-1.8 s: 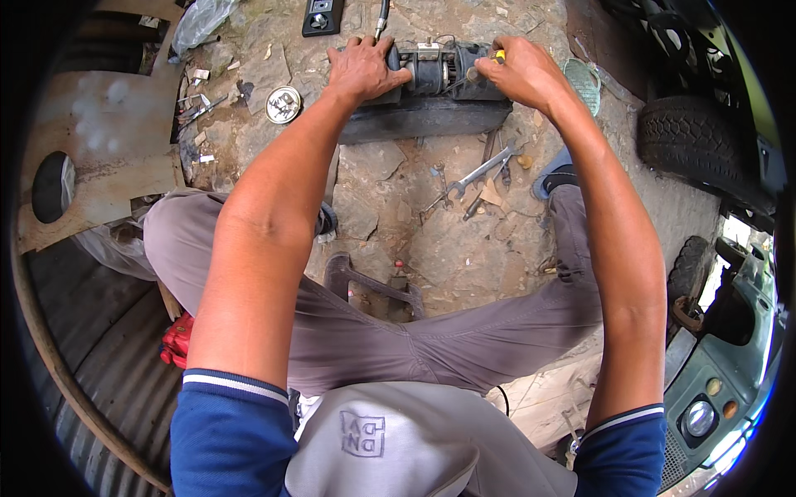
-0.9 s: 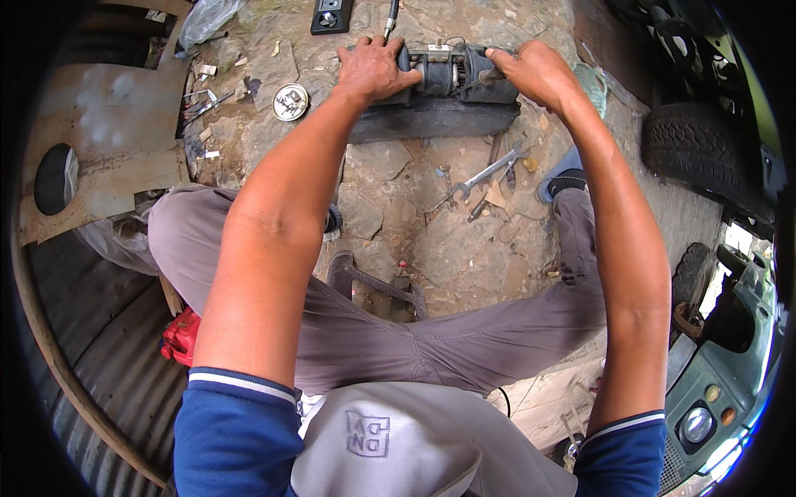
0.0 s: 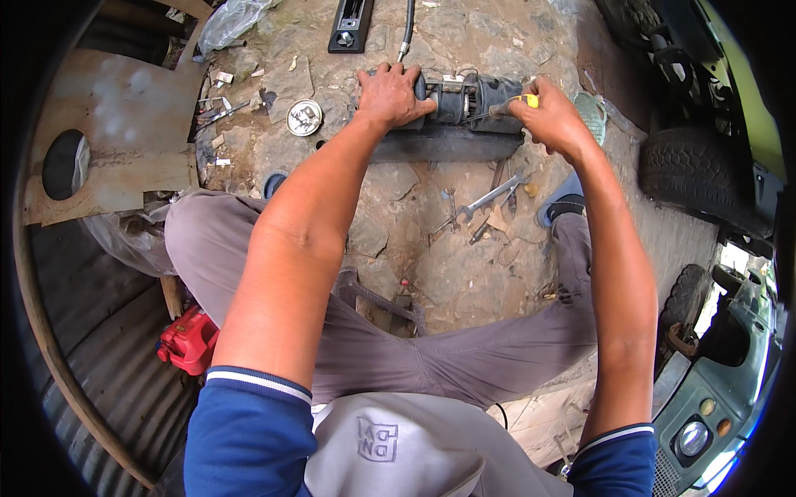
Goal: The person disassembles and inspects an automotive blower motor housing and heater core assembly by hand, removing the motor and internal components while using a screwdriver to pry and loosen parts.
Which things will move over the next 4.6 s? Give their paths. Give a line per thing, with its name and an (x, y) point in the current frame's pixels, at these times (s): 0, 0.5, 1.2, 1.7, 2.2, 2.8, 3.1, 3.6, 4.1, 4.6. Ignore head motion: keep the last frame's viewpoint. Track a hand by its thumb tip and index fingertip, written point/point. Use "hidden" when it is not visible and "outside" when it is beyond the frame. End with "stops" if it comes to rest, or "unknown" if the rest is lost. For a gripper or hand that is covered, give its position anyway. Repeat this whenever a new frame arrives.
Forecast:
black blower motor and heater housing: (448, 118) (441, 118) (444, 116) (447, 116) (447, 120) (443, 120) (443, 126) (420, 121) (428, 130) (429, 132)
left hand: (430, 102)/(413, 70) (430, 105)/(412, 67) (431, 104)/(413, 68) (430, 104)/(414, 68) (429, 105)/(414, 68) (430, 108)/(413, 68) (418, 130)/(413, 72) (367, 144)/(363, 97) (394, 117)/(385, 89) (388, 124)/(378, 85)
right hand: (508, 100)/(529, 101) (490, 93)/(526, 118) (494, 87)/(519, 105) (498, 96)/(519, 100) (500, 98)/(519, 100) (508, 105)/(512, 77) (504, 124)/(507, 114) (490, 132)/(492, 126) (486, 147)/(496, 139) (484, 154)/(489, 145)

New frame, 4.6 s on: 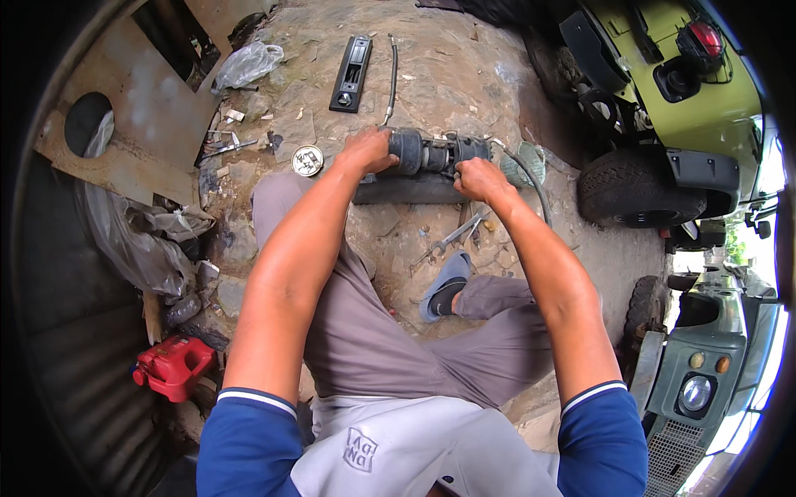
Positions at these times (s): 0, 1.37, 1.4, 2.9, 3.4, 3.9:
left hand: (395, 158)/(386, 131) (392, 171)/(395, 122) stops
right hand: (462, 181)/(465, 176) (484, 174)/(484, 166) (483, 171)/(483, 161) (425, 133)/(423, 128) (425, 131)/(423, 126) (422, 129)/(420, 121)

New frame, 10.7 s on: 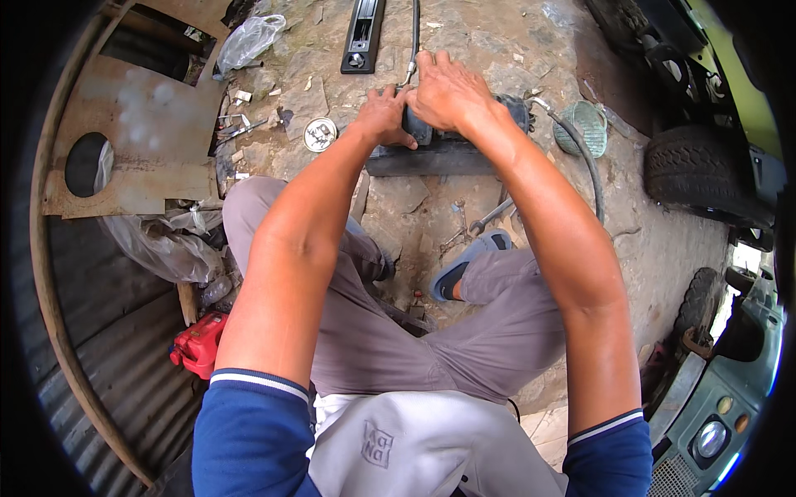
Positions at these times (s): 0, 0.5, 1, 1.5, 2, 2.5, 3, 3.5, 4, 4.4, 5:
right hand: (413, 84)/(431, 64) (420, 89)/(436, 71) (428, 91)/(436, 74) (417, 91)/(435, 71) (416, 93)/(434, 73) (415, 89)/(437, 71) (417, 93)/(437, 71) (418, 94)/(437, 74) (423, 104)/(434, 74) (419, 95)/(439, 79) (417, 101)/(433, 75)

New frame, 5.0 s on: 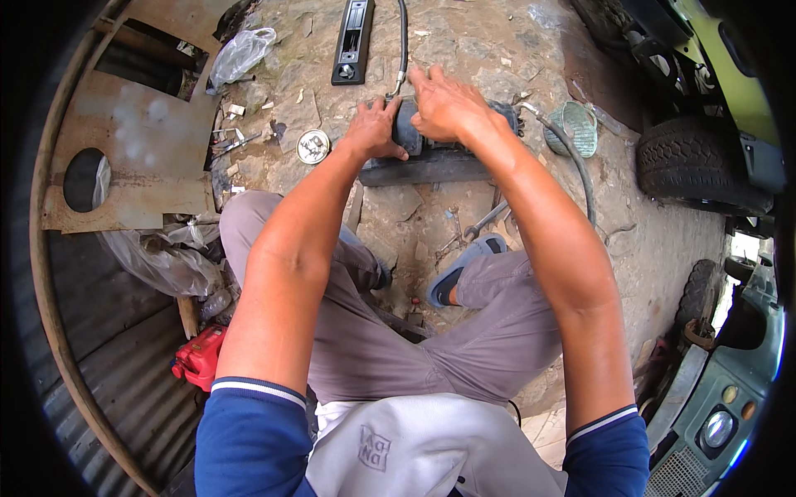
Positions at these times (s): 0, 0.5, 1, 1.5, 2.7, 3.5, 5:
yellow-handled screwdriver: hidden hidden hidden hidden (541, 106) (454, 169) (538, 128)
left hand: (402, 158)/(399, 99) (401, 157)/(399, 99) (402, 160)/(399, 101) (402, 163)/(399, 103) (400, 168)/(399, 104) (399, 163)/(396, 101) (403, 175)/(399, 112)
right hand: (404, 110)/(420, 83) (421, 103)/(423, 83) (411, 112)/(426, 90) (422, 118)/(425, 97) (546, 89)/(544, 98) (449, 167)/(459, 167) (530, 140)/(540, 134)

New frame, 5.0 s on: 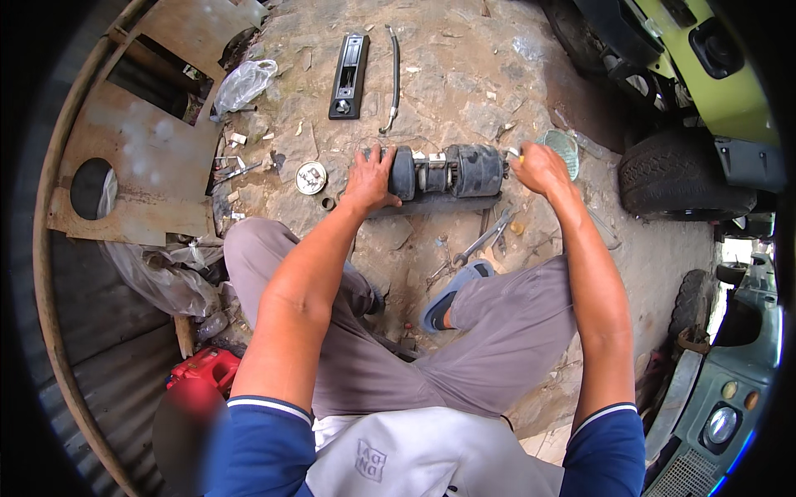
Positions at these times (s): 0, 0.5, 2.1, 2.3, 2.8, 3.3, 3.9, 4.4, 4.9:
black blower motor and heater housing: (433, 178) (445, 187) (436, 222) (438, 222) (440, 223) (432, 226) (433, 221) (421, 180) (422, 192)
yellow-handled screwdriver: (520, 158) hidden (520, 190) hidden hidden hidden hidden hidden hidden
long curved rubber hose with metal fitting: (562, 205) (562, 240) (533, 256) stops
left hand: (396, 204)/(393, 146) (402, 214)/(403, 156) (382, 212)/(398, 231) (381, 216)/(396, 236) (382, 217)/(393, 239) (366, 214)/(395, 237) (373, 208)/(387, 225) (357, 184)/(371, 195) (364, 205)/(374, 215)
right hand: (513, 169)/(522, 163) (541, 188)/(543, 188) (510, 201)/(519, 192) (521, 207)/(524, 197) (498, 209)/(504, 210) (497, 185)/(494, 200) (500, 184)/(490, 199) (496, 152)/(484, 161) (492, 173)/(480, 180)

